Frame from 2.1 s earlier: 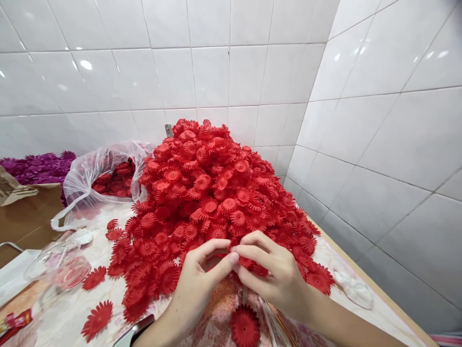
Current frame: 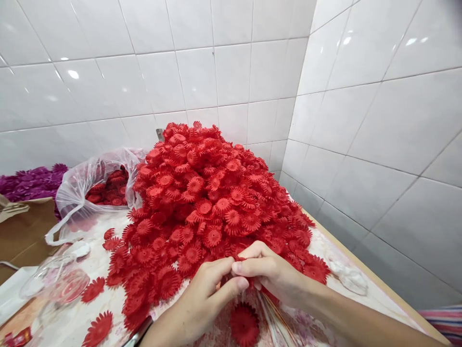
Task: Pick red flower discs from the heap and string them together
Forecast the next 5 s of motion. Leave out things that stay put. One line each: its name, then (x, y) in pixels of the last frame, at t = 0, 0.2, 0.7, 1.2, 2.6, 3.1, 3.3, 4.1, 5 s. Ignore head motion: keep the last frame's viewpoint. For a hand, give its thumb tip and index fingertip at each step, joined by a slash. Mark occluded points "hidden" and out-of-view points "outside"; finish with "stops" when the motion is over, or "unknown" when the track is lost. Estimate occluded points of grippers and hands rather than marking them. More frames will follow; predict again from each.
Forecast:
small bunch of red flower discs: (240, 267) (243, 271) (233, 265) (232, 278) (228, 263) (213, 249) (217, 257) (226, 260) (218, 259)
left hand: (249, 277)/(247, 295) (249, 275)/(255, 299) (235, 265)/(229, 291) (239, 283)/(226, 305) (239, 266)/(234, 293) (224, 245)/(205, 275) (228, 247)/(207, 279) (222, 254)/(221, 278) (231, 250)/(212, 288)
right hand: (232, 270)/(247, 287) (232, 270)/(249, 289) (234, 269)/(253, 283) (234, 282)/(255, 298) (232, 264)/(254, 275) (243, 230)/(255, 257) (235, 242)/(251, 260) (233, 258)/(245, 264) (232, 241)/(249, 261)

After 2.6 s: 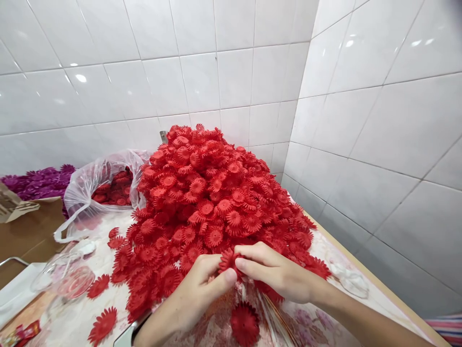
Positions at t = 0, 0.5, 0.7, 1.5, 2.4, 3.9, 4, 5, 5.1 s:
small bunch of red flower discs: (229, 262) (215, 249) (218, 256) (227, 259) (219, 258) (227, 264) (226, 265) (234, 254) (242, 248)
left hand: (240, 265)/(235, 291) (225, 245)/(206, 273) (229, 247)/(208, 278) (223, 253)/(222, 277) (232, 250)/(214, 286) (228, 249)/(203, 293) (230, 249)/(205, 294) (223, 245)/(222, 265) (216, 239)/(219, 242)
right hand: (233, 263)/(254, 274) (244, 230)/(256, 257) (236, 242)/(252, 260) (234, 257)/(246, 263) (233, 241)/(250, 261) (228, 255)/(245, 271) (227, 258)/(244, 273) (231, 253)/(248, 274) (233, 249)/(252, 276)

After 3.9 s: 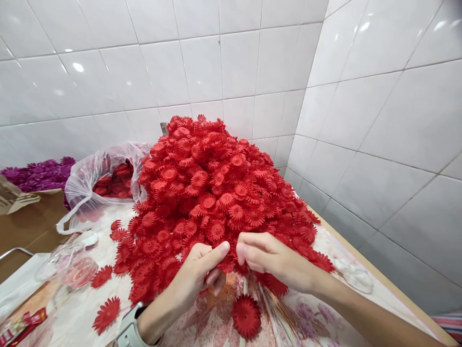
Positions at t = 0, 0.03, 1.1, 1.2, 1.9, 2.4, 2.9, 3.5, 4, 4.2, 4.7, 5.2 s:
small bunch of red flower discs: (229, 258) (228, 259) (236, 248) (244, 242) (248, 253) (248, 241) (247, 238) (258, 232) (253, 234) (254, 236) (251, 244) (240, 245)
left hand: (231, 243)/(205, 286) (232, 243)/(207, 287) (225, 239)/(224, 259) (218, 233)/(221, 236) (228, 241)/(230, 238) (223, 236)/(227, 236) (215, 230)/(221, 232) (212, 227)/(220, 232) (215, 228)/(221, 233) (231, 237)/(236, 233) (251, 244)/(252, 247) (237, 238)/(234, 247)
right hand: (230, 250)/(247, 265) (229, 252)/(246, 267) (233, 246)/(251, 268) (235, 243)/(255, 270) (231, 253)/(248, 283) (236, 237)/(226, 256) (242, 231)/(223, 233) (247, 222)/(260, 264) (246, 225)/(248, 257) (246, 224)/(263, 268) (242, 230)/(268, 263) (238, 250)/(258, 267)

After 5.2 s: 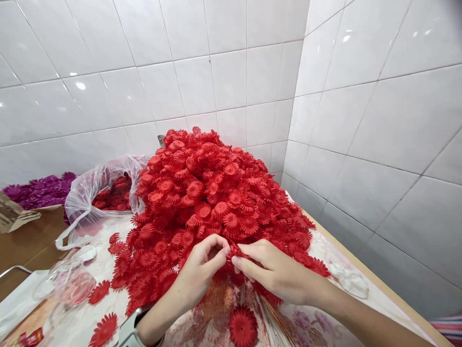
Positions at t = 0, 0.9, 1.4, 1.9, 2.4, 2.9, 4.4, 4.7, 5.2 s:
small bunch of red flower discs: (234, 254) (240, 249) (232, 253) (233, 250) (238, 249) (243, 249) (238, 267) (236, 249) (237, 252)
left hand: (231, 247)/(229, 256) (169, 231)/(172, 236) (230, 242)/(231, 245) (230, 247)/(231, 251) (221, 249)/(228, 253) (241, 257)/(244, 252) (194, 218)/(195, 224) (185, 223)/(186, 228) (224, 247)/(224, 246)
right hand: (231, 259)/(251, 276) (231, 252)/(253, 272) (228, 270)/(239, 261) (235, 250)/(238, 262) (231, 249)/(247, 272) (237, 248)/(258, 275) (236, 277)/(250, 299) (234, 247)/(238, 275) (229, 254)/(248, 277)

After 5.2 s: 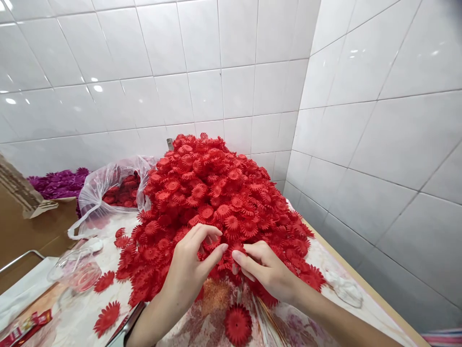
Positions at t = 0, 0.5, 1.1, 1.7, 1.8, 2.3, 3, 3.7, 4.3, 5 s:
small bunch of red flower discs: (237, 251) (243, 254) (235, 250) (237, 230) (237, 229) (243, 236) (241, 242) (246, 246) (239, 240) (275, 257)
left hand: (225, 245)/(225, 245) (243, 259)/(246, 261) (232, 248)/(235, 254) (232, 218)/(228, 220) (233, 216)/(231, 217) (178, 216)/(174, 215) (238, 240)/(236, 250) (247, 252)/(249, 255) (223, 227)/(227, 234) (181, 221)/(179, 219)
right hand: (230, 251)/(246, 275) (238, 257)/(261, 292) (235, 249)/(247, 283) (241, 230)/(235, 254) (240, 228)/(234, 250) (242, 236)/(240, 255) (237, 242)/(251, 263) (241, 245)/(253, 273) (237, 240)/(243, 264) (268, 262)/(282, 293)

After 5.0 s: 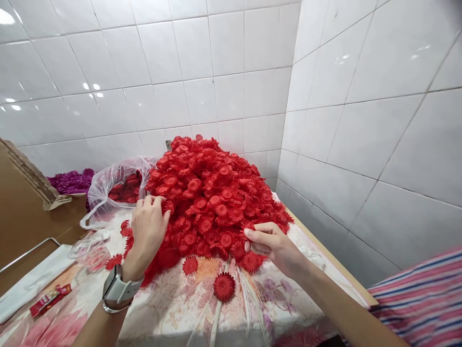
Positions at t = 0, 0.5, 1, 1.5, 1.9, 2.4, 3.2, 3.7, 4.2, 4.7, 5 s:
small bunch of red flower discs: (249, 228) (244, 251) hidden hidden hidden (221, 267) (220, 274) (207, 266) hidden hidden hidden
red flower disc: hidden hidden hidden hidden hidden hidden hidden (256, 249) (228, 265) hidden hidden
left hand: (178, 208)/(176, 206) (242, 252)/(244, 257) (168, 204)/(171, 203) (228, 298)/(232, 278) (222, 274)/(229, 265) (228, 280)/(227, 258) (218, 275)/(222, 285) (199, 265)/(201, 268) (212, 273)/(217, 271) (218, 288)/(221, 280) (222, 298)/(224, 281)
right hand: (243, 231)/(254, 255) (237, 259)/(244, 278) (257, 232)/(267, 249) (253, 233)/(255, 238) (239, 247)/(247, 257) (217, 266)/(225, 273) (219, 275)/(225, 285) (264, 245)/(269, 254) (237, 273)/(239, 278) (240, 291)/(244, 282) (220, 296)/(223, 299)

